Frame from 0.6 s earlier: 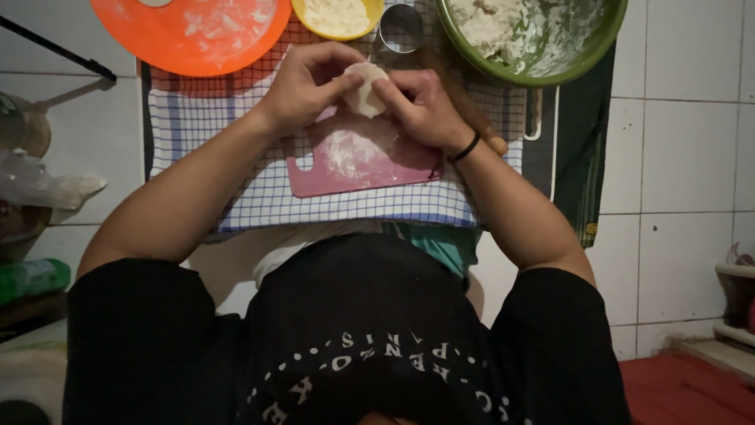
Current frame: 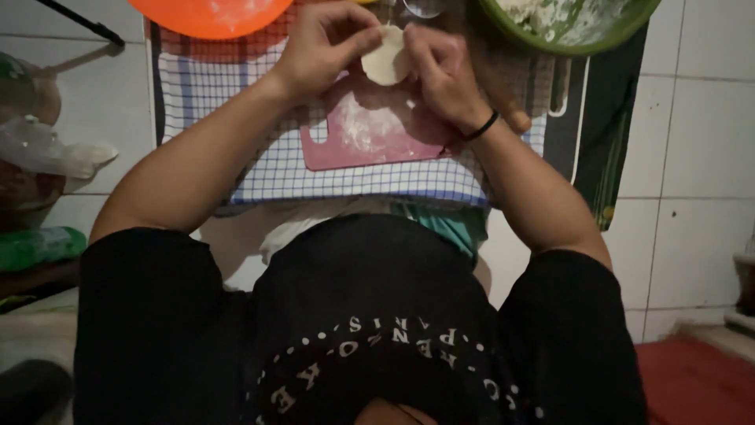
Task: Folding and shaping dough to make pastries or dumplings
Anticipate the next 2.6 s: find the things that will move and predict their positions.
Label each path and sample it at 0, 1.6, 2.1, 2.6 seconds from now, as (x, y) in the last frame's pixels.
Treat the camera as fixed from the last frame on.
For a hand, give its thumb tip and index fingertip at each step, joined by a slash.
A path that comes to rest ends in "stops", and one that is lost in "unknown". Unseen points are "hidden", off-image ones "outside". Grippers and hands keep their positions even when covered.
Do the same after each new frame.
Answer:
round flat dough piece: (386, 56) hidden (398, 94) (398, 94)
left hand: (379, 38)/(383, 34) (416, 146)/(428, 121) (436, 188)/(457, 177) (427, 201)/(450, 192)
right hand: (410, 36)/(406, 66) outside outside outside

